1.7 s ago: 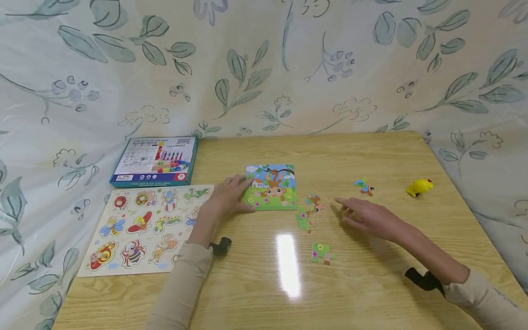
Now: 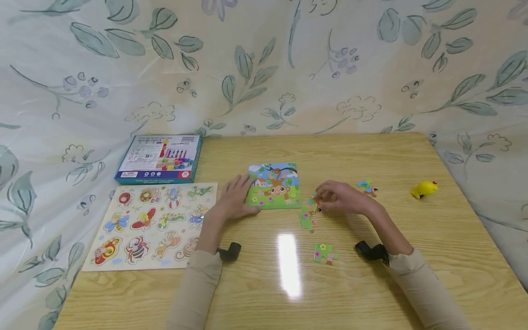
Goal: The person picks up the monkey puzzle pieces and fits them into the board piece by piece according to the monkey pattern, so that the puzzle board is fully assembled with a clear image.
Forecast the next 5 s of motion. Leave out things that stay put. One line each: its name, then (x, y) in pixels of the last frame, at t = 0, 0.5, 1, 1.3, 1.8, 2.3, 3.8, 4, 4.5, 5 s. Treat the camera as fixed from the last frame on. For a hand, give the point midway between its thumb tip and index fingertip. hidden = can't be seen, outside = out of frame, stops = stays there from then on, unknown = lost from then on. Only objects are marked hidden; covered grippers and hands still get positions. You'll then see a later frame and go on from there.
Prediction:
monkey face puzzle piece: (314, 204) (314, 204) (314, 204) (314, 204) (314, 204) (317, 204) (278, 184) stops
left hand: (260, 193) (259, 193) (261, 186) (257, 181) (259, 185) (261, 186) unknown
right hand: (320, 203) (321, 203) (325, 204) (324, 205) (323, 206) (322, 206) (281, 178) (277, 182) (275, 186) (275, 185)

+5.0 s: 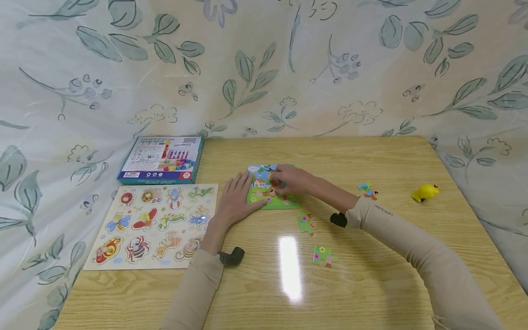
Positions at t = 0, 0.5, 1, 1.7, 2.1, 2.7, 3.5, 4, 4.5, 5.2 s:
green puzzle piece with monkey ear: hidden hidden (372, 205) (378, 210) (379, 211) (379, 213) (357, 202) (293, 186) (293, 187) (300, 185)
right hand: (274, 187) (285, 185) (372, 203) (378, 215) (379, 215) (380, 220) (357, 206) (294, 189) (294, 189) (300, 187)

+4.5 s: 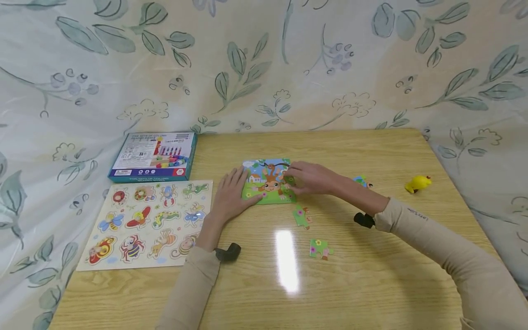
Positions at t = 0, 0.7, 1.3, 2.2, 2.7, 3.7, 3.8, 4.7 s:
green puzzle piece with monkey ear: (288, 182) (295, 179) (310, 172) stops
blue puzzle piece with monkey eye: (362, 182) (362, 182) (362, 182) (362, 182) (364, 179) (324, 171) (323, 171) (283, 174)
right hand: (289, 184) (296, 182) (310, 175) (376, 189) (365, 182) (330, 170) (327, 171) (284, 176)

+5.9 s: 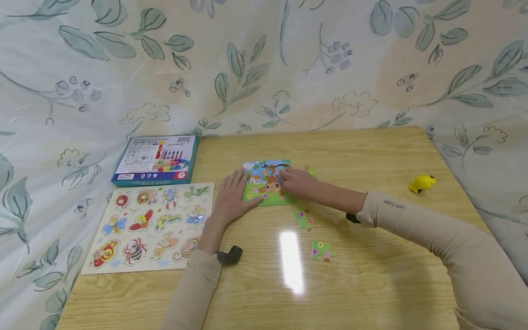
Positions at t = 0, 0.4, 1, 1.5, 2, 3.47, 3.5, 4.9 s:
green corner puzzle piece with flowers: (321, 251) (321, 251) (321, 251) (321, 251) (318, 240) (326, 220) (326, 220) (255, 192)
right hand: (287, 182) (290, 190) (323, 230) (325, 246) (324, 241) (327, 223) (327, 222) (258, 195)

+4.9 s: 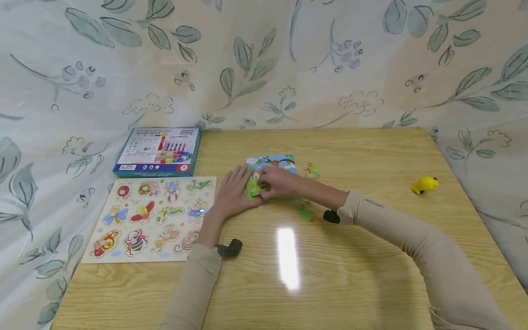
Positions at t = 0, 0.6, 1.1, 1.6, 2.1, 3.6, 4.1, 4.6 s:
green puzzle piece with pink flower: (305, 211) (305, 211) (305, 211) (305, 211) (305, 210) (305, 212) (295, 209) (293, 214)
right hand: (260, 191) (264, 184) (313, 175) (313, 203) (306, 214) (305, 216) (294, 210) (286, 196)

